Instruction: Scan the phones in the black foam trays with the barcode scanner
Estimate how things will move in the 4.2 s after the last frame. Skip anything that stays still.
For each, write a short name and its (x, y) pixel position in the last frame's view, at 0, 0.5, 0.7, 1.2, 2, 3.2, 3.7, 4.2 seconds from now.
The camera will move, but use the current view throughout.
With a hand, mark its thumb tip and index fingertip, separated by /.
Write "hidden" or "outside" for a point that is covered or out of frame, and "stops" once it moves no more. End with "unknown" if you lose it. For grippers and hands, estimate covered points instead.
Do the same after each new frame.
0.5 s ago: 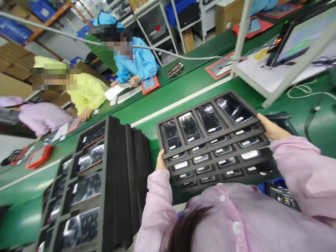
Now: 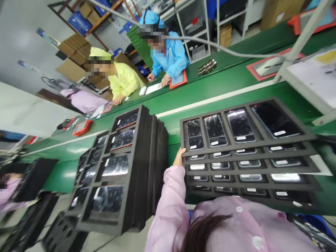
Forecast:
black foam tray of four phones: (230, 128) (223, 131) (223, 130) (225, 129) (225, 130) (225, 129) (222, 131) hidden
dark handheld barcode scanner: outside outside outside outside outside (231, 166) (202, 167) (198, 178)
left hand: (185, 149)/(185, 145) (184, 149)/(185, 145) (184, 149)/(185, 145) (185, 148)/(185, 143) (186, 148)/(186, 142) (186, 148)/(187, 140) (187, 148)/(188, 139) unknown
right hand: (334, 133)/outside (334, 147)/outside outside (323, 145)/(326, 134) (308, 150)/(309, 136) (223, 156)/(228, 148) (197, 160)/(203, 151) (194, 170)/(199, 161)

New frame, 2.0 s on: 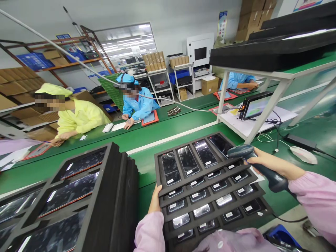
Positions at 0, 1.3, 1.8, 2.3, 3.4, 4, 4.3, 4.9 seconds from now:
dark handheld barcode scanner: (256, 162) (208, 187) (184, 198) (182, 214) (227, 195) (248, 185) (265, 178) (273, 189)
right hand: (245, 161)/(243, 153) (200, 181)/(202, 172) (178, 192)/(183, 181) (176, 207)/(181, 193) (218, 190)/(222, 179) (235, 181)/(236, 169) (252, 175)/(251, 164) (260, 187)/(255, 172)

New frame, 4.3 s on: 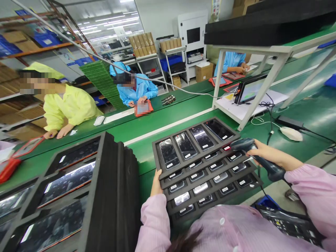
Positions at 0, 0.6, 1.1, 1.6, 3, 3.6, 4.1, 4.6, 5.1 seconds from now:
dark handheld barcode scanner: (257, 155) (263, 164) (246, 175) (241, 181) (194, 203) (196, 216) (206, 214) (226, 207) (246, 197)
right hand: (245, 153)/(245, 144) (252, 163)/(248, 151) (237, 174)/(233, 161) (228, 179)/(226, 165) (182, 201)/(186, 187) (182, 210)/(187, 195) (193, 209)/(197, 196) (212, 203)/(213, 186) (232, 194)/(234, 179)

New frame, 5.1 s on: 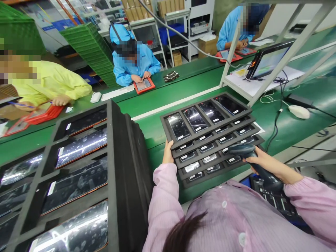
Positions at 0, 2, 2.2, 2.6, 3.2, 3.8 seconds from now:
dark handheld barcode scanner: (255, 162) (265, 170) (264, 170) (265, 174) (236, 185) (221, 195)
right hand: (243, 160)/(242, 149) (257, 167)/(248, 154) (254, 168)/(249, 153) (254, 172)/(253, 156) (226, 182)/(226, 164) (210, 192)/(212, 172)

